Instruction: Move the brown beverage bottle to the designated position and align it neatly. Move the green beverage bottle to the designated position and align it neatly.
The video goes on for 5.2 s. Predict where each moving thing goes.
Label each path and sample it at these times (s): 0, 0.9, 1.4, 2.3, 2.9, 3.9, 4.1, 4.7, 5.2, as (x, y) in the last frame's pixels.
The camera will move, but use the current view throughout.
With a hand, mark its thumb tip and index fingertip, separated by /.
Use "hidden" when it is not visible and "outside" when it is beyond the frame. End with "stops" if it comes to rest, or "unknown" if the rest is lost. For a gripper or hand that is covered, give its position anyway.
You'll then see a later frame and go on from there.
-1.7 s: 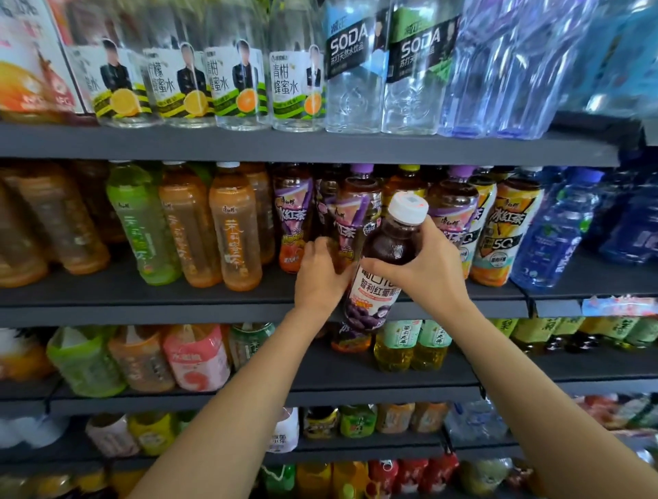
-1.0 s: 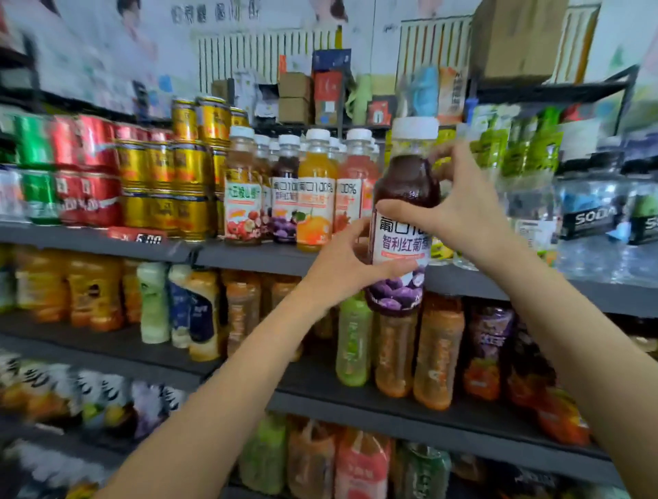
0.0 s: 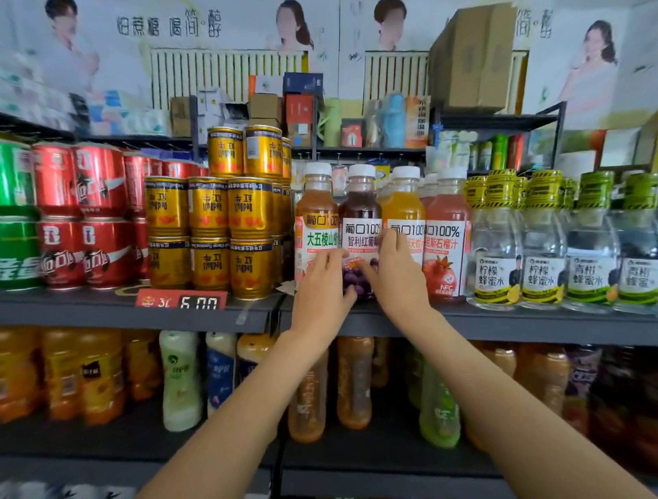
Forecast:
left hand: (353, 283)/(346, 247) (406, 418)/(406, 391) (368, 284)/(364, 264) (335, 219)/(335, 161) (322, 241)/(324, 155) (363, 284)/(372, 200) (398, 268)/(399, 190) (420, 271)/(416, 186) (421, 272)/(418, 189)
right hand: (360, 257)/(380, 235) (479, 411)/(479, 409) (420, 259)/(423, 257) (342, 233)/(342, 162) (342, 250)/(340, 166) (400, 277)/(392, 205) (432, 242)/(448, 172) (434, 270)/(425, 195) (445, 267)/(426, 195)

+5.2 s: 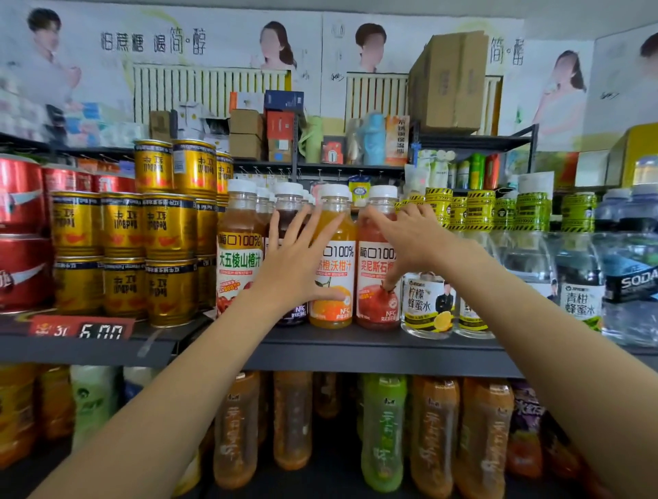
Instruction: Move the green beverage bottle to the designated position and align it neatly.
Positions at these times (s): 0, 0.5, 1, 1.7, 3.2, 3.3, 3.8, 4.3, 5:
brown jasmine tea bottle: (236, 430) (236, 430) (236, 430) (236, 430) (240, 404) (241, 402) (247, 398) (246, 399) (240, 406)
brown jasmine tea bottle: (293, 420) (293, 420) (293, 420) (293, 420) (293, 394) (292, 392) (300, 386) (300, 386) hidden
brown jasmine tea bottle: (322, 389) (322, 389) (322, 389) (322, 389) (322, 389) (322, 389) (323, 374) (317, 389) (277, 414)
left hand: (352, 295)/(343, 207) (302, 297)/(265, 250) (262, 304)/(252, 262) (272, 475)/(279, 439) (251, 439)/(220, 419) (251, 438)/(221, 419) (260, 431)/(221, 407) (259, 432)/(223, 406) (242, 459)/(218, 425)
right hand: (378, 290)/(361, 213) (361, 307)/(382, 260) (349, 312)/(360, 265) (326, 452)/(331, 440) (274, 426)/(307, 406) (274, 422)/(304, 403) (311, 398)/(341, 386) (307, 413)/(331, 414) (265, 462)/(299, 451)

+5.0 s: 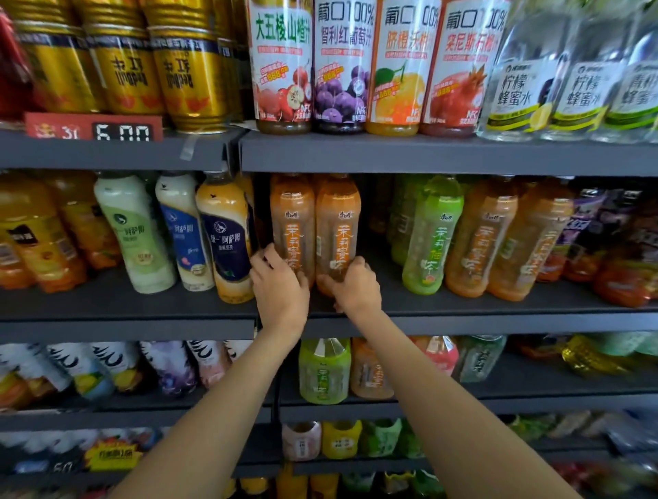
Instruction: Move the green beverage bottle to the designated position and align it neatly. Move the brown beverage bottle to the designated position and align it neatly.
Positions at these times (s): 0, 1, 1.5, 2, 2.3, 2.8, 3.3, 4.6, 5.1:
brown jasmine tea bottle: (337, 228) (357, 222) stops
brown jasmine tea bottle: (481, 237) (480, 235) (487, 242) (432, 249) (369, 243) (307, 247) (317, 244) (339, 250) (330, 246)
brown jasmine tea bottle: (531, 241) (531, 241) (531, 241) (531, 241) (531, 241) (531, 241) (531, 241) (415, 245) (379, 220)
left hand: (299, 273)/(269, 246) (428, 265)/(406, 234) (437, 266)/(409, 245) (404, 272)/(394, 248) (378, 300)/(337, 248) (326, 285)/(291, 253) (336, 279)/(293, 252) (358, 287)/(320, 248) (347, 286)/(314, 244)
right hand: (319, 276)/(346, 268) (462, 242)/(511, 228) (467, 250)/(502, 241) (410, 267)/(440, 245) (350, 272)/(381, 246) (320, 247)/(331, 244) (375, 247)/(382, 244) (391, 268)/(431, 257) (367, 239)/(389, 231)

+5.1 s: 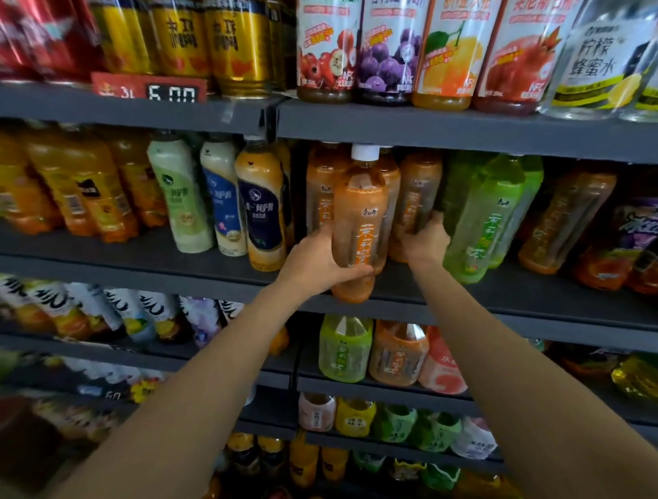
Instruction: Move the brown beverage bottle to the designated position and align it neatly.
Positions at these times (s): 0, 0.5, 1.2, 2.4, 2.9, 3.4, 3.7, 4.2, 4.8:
brown jasmine tea bottle: (359, 224) (357, 225) (359, 223) (362, 227) (431, 223) (416, 205) (413, 205) (410, 197) (410, 197)
brown jasmine tea bottle: (415, 204) (409, 195) (409, 193) (410, 194) (412, 169) hidden hidden hidden hidden
left hand: (372, 267)/(344, 221) (371, 267)/(343, 225) (373, 266)/(343, 223) (377, 269)/(347, 229) (431, 260)/(402, 250) (377, 249)/(345, 249) (384, 237)/(353, 238) (385, 244)/(360, 254) (469, 247)/(444, 232)
right hand: (400, 222)/(425, 217) (391, 218)/(421, 211) (386, 216)/(413, 216) (399, 233)/(413, 231) (426, 248)/(438, 229) (394, 227)/(426, 218) (400, 242)/(421, 237) (414, 229)/(421, 223) (530, 222)/(576, 224)

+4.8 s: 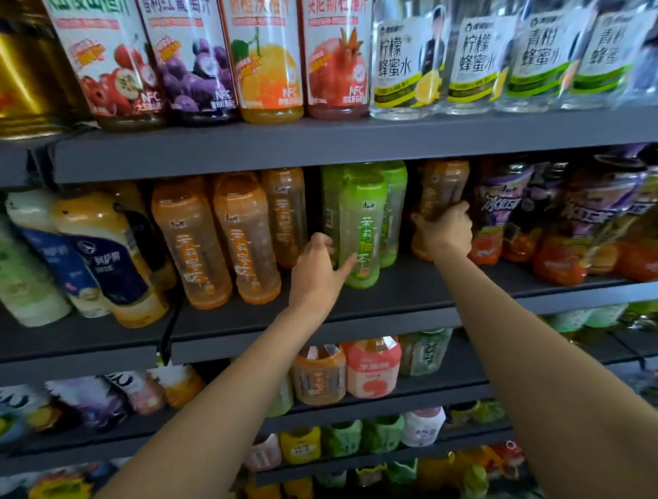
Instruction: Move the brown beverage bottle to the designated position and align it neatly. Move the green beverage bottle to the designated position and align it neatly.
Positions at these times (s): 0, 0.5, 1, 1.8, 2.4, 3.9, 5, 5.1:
brown jasmine tea bottle: (440, 204) (426, 234) (307, 250) (296, 232) (293, 227) stops
green jasmine tea bottle: (362, 226) (362, 226) (362, 226) (362, 226) (362, 226) (364, 220) (348, 220) (350, 219)
green jasmine tea bottle: (392, 211) (392, 211) (392, 211) (392, 211) (392, 211) (386, 211) (409, 213) (402, 215)
left hand: (355, 253)/(331, 241) (369, 270)/(358, 261) (268, 269)/(243, 252) (262, 267)/(225, 243) (294, 273)/(278, 240) (381, 256)/(331, 238) (362, 254)/(328, 235) (362, 256)/(325, 236)
right hand: (412, 214)/(452, 209) (398, 262)/(438, 243) (283, 286)/(324, 253) (283, 274)/(317, 257) (317, 267)/(324, 268) (388, 244)/(404, 220) (407, 247)/(412, 229) (402, 253)/(405, 233)

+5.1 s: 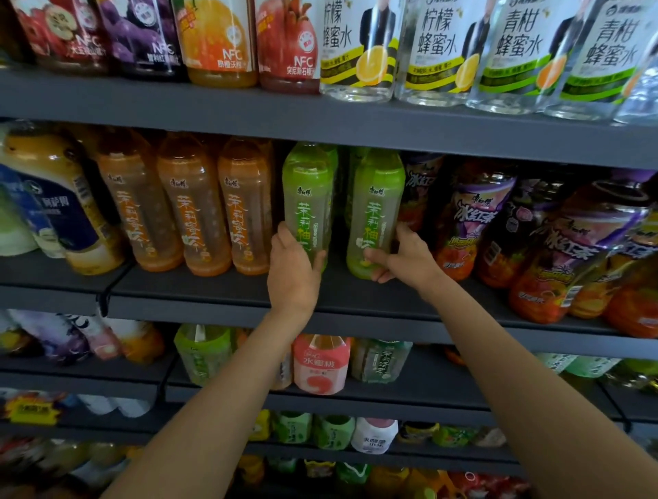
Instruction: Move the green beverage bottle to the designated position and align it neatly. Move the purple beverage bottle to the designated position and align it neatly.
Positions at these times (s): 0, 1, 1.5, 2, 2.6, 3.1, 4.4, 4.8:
green jasmine tea bottle: (374, 213) (351, 215) (347, 219) (350, 221) (364, 216) (353, 211) (354, 205) (354, 205)
green jasmine tea bottle: (354, 183) (382, 164) (381, 197) (380, 190) hidden hidden hidden hidden
purple-label iced tea bottle: (470, 218) (470, 218) (470, 218) (470, 218) (470, 218) (470, 218) (403, 216) (406, 221)
left hand: (319, 247)/(285, 220) (365, 249)/(314, 226) (363, 250)/(315, 231) (365, 249)/(316, 229) (354, 250)/(323, 225) (310, 253)/(278, 225) (415, 253)/(377, 245) (418, 252)/(377, 246)
right hand: (364, 252)/(375, 233) (368, 200)/(379, 196) (360, 242)/(379, 224) (379, 246)/(382, 236) (348, 267)/(381, 225) (333, 259)/(364, 217) (396, 270)/(408, 256) (418, 231)/(433, 221)

